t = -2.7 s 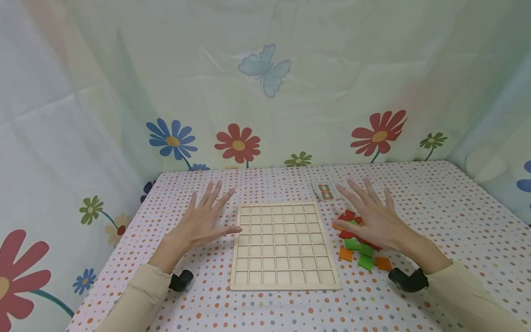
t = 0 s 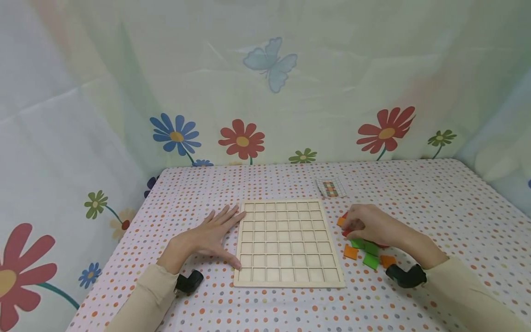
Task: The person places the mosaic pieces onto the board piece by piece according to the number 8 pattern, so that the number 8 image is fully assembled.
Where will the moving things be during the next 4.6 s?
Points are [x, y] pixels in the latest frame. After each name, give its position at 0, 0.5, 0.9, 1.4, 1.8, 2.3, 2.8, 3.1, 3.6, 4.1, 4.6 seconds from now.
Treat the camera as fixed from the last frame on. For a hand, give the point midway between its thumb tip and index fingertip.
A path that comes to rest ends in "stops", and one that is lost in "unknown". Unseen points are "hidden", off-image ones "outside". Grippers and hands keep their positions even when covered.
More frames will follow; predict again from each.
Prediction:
red quarter-circle mosaic piece: [346, 232] [346, 232] [347, 231] [347, 231] [346, 231] [338, 223] [310, 213] [290, 211] [272, 212] [271, 215] [271, 216]
right hand: [356, 237] [357, 237] [357, 236] [357, 236] [356, 236] [346, 225] [317, 216] [300, 212] [283, 209] [281, 213] [280, 214]

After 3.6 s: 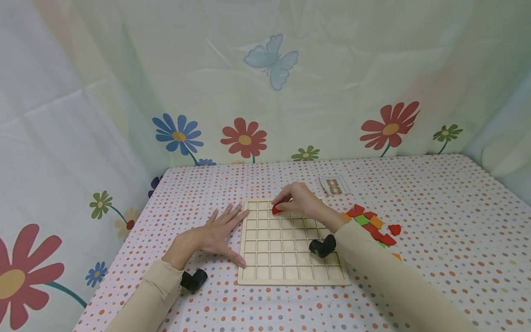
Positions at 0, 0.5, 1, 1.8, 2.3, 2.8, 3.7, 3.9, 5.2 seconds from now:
orange square mosaic piece: [377, 222] [377, 222] [377, 222] [377, 222] [377, 222] [376, 222] [374, 221] [374, 221] [354, 209]
right hand: [286, 207] [284, 211] [284, 212] [283, 212] [293, 213] [348, 216] [386, 221] [386, 221] [364, 207]

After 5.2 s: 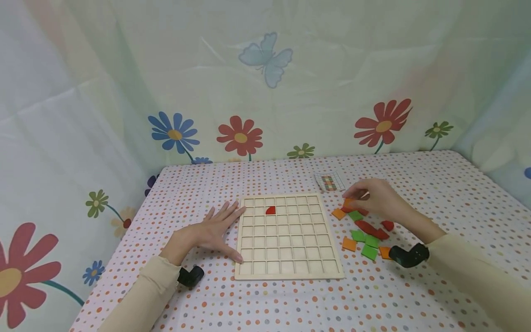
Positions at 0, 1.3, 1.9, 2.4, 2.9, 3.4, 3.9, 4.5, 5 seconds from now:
orange square mosaic piece: [348, 205] [282, 209] stops
right hand: [358, 203] [291, 205] [290, 207] [290, 207] [292, 207] [314, 217] [363, 235] [388, 233] [390, 235]

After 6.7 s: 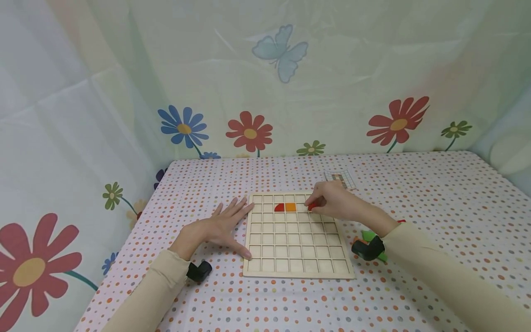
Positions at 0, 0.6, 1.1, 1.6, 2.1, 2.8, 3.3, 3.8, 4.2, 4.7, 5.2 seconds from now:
red quarter-circle mosaic piece: [313, 205] [311, 204] [306, 204] [303, 204] stops
right hand: [320, 210] [319, 210] [315, 209] [312, 203] [311, 203] [311, 205] [313, 209] [356, 233] [381, 250] [385, 253] [386, 254]

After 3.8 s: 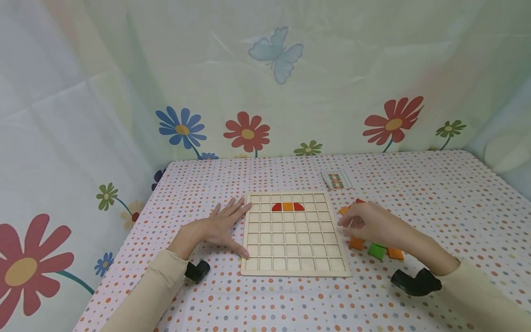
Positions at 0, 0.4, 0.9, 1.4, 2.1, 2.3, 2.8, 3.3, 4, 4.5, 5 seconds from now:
green square mosaic piece: [377, 251] [377, 251] [374, 250] [373, 249] [326, 217] [300, 211] [278, 212] [277, 216] stops
right hand: [353, 232] [377, 248] [381, 251] [381, 252] [333, 218] [308, 211] [286, 211] [286, 214] stops

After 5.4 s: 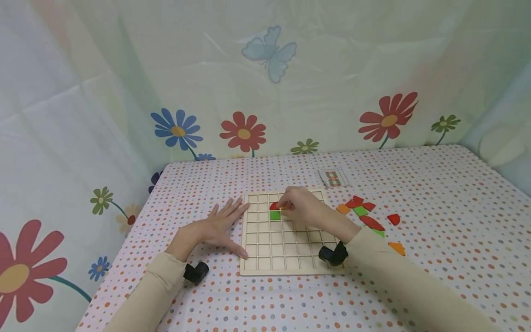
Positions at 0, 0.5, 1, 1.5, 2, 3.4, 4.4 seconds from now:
green square mosaic piece: [363, 232] [363, 232] [363, 232] [363, 231] [362, 230] [314, 209] [298, 214]
right hand: [292, 213] [343, 212] [370, 225] [368, 234] [370, 234] [322, 208] [307, 212]

